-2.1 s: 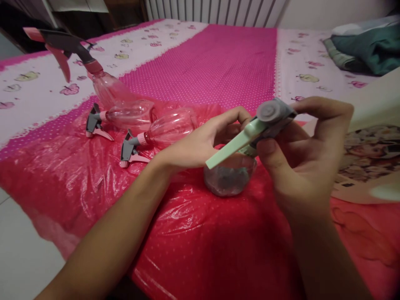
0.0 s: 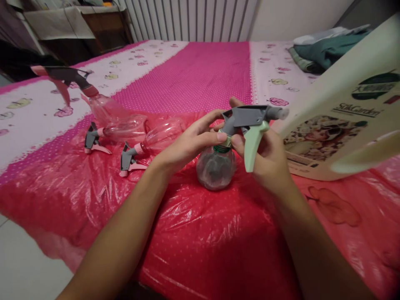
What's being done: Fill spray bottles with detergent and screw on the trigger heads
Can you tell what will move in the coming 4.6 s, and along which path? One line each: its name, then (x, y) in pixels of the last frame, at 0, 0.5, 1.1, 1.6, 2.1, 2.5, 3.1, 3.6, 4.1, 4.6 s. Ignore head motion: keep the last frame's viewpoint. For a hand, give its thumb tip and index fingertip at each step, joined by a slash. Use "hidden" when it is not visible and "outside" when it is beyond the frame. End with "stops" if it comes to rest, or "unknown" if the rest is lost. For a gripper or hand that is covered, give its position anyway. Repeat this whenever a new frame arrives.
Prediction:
grey spray head with green trigger: (249, 122) (249, 122) (245, 118) (244, 120) (255, 123) (250, 123) (250, 120) (246, 117) (247, 117) (234, 120)
left hand: (237, 137)/(239, 117) (233, 140)/(239, 115) (234, 135)/(235, 116) (232, 136)/(235, 116) (238, 141)/(240, 116) (235, 142)/(235, 122) (237, 128)/(241, 114) (236, 134)/(237, 115) (241, 149)/(240, 119) (234, 155)/(240, 113)
right hand: (221, 142)/(218, 120) (218, 143)/(216, 126) (219, 141)/(219, 107) (216, 143)/(217, 109) (225, 150)/(220, 130) (214, 150)/(217, 114) (221, 140)/(222, 124) (225, 140)/(232, 109) (253, 129)/(237, 118) (236, 123)/(249, 112)

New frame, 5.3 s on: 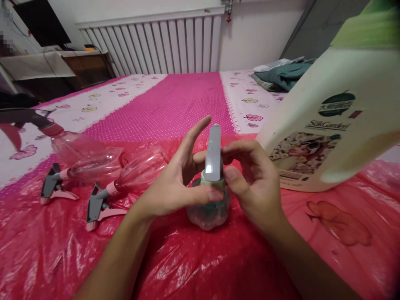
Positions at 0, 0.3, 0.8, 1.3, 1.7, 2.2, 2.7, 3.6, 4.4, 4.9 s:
grey spray head with green trigger: (214, 157) (214, 157) (216, 159) (217, 158) (215, 155) (211, 155) (214, 177) (224, 156) (222, 140) (226, 134)
left hand: (230, 201)/(218, 119) (233, 204)/(219, 116) (227, 211)/(214, 120) (231, 200)/(220, 140) (229, 206)/(224, 144) (178, 124)/(215, 158) (219, 186)/(227, 136) (247, 179)/(224, 138) (241, 164)/(211, 139) (210, 132)/(205, 135)
right hand: (216, 167)/(221, 155) (211, 180)/(226, 138) (206, 190)/(210, 138) (196, 206)/(212, 139) (217, 180)/(223, 138) (236, 163)/(230, 138) (232, 165)/(224, 146) (224, 184)/(227, 113) (233, 183)/(202, 137) (254, 154)/(226, 123)

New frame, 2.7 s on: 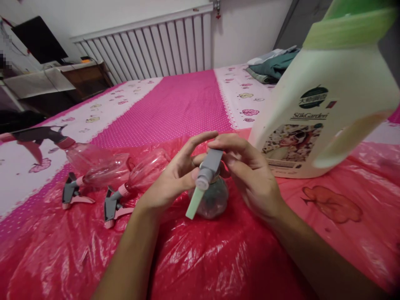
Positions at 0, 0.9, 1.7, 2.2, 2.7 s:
grey spray head with green trigger: (208, 171) (215, 153) (213, 140) (216, 135) (206, 140)
left hand: (210, 176)/(218, 136) (234, 170)/(215, 138) (230, 159)/(205, 139) (200, 136)/(200, 136) (226, 158)/(212, 148)
right hand: (222, 160)/(212, 146) (217, 176)/(214, 119) (221, 174)/(196, 139) (240, 149)/(217, 124) (227, 148)/(209, 130)

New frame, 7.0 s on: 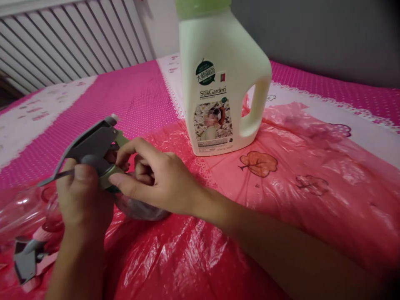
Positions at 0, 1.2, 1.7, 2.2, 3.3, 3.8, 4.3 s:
grey spray head with green trigger: (93, 148) (104, 145) (107, 140) (96, 148) (91, 153) (94, 148) (104, 139)
right hand: (100, 188)/(119, 167) (113, 181)/(113, 159) (114, 181)/(118, 155) (111, 187)/(113, 157) (107, 215)/(64, 200) (134, 210)/(80, 178) (128, 167)/(89, 165)

